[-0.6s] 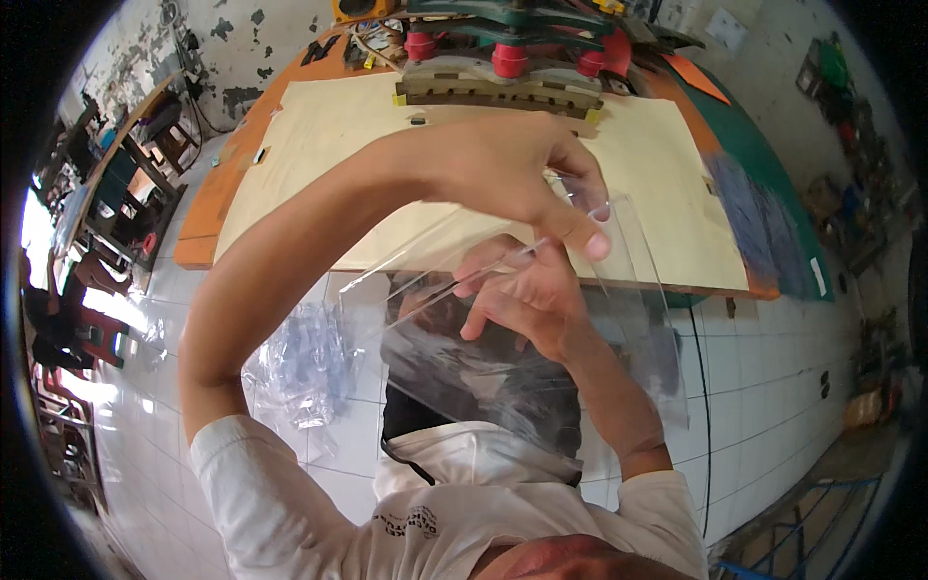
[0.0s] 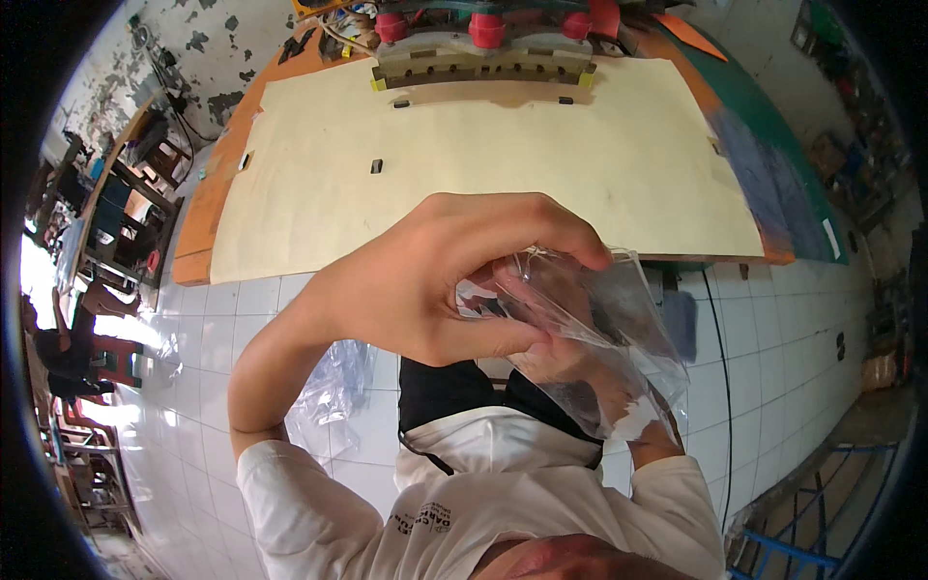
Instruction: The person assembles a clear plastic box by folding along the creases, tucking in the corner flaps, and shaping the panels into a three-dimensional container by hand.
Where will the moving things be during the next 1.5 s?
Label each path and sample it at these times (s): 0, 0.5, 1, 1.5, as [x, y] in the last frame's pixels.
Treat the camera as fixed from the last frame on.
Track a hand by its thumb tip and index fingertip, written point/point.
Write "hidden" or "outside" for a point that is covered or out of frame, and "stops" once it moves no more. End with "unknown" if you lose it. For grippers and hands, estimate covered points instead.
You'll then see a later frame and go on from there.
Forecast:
left hand: [535, 349]/[590, 261] [548, 356]/[594, 266] [556, 345]/[596, 254] [559, 335]/[596, 236]
right hand: [481, 340]/[487, 260] [475, 348]/[480, 278] stops

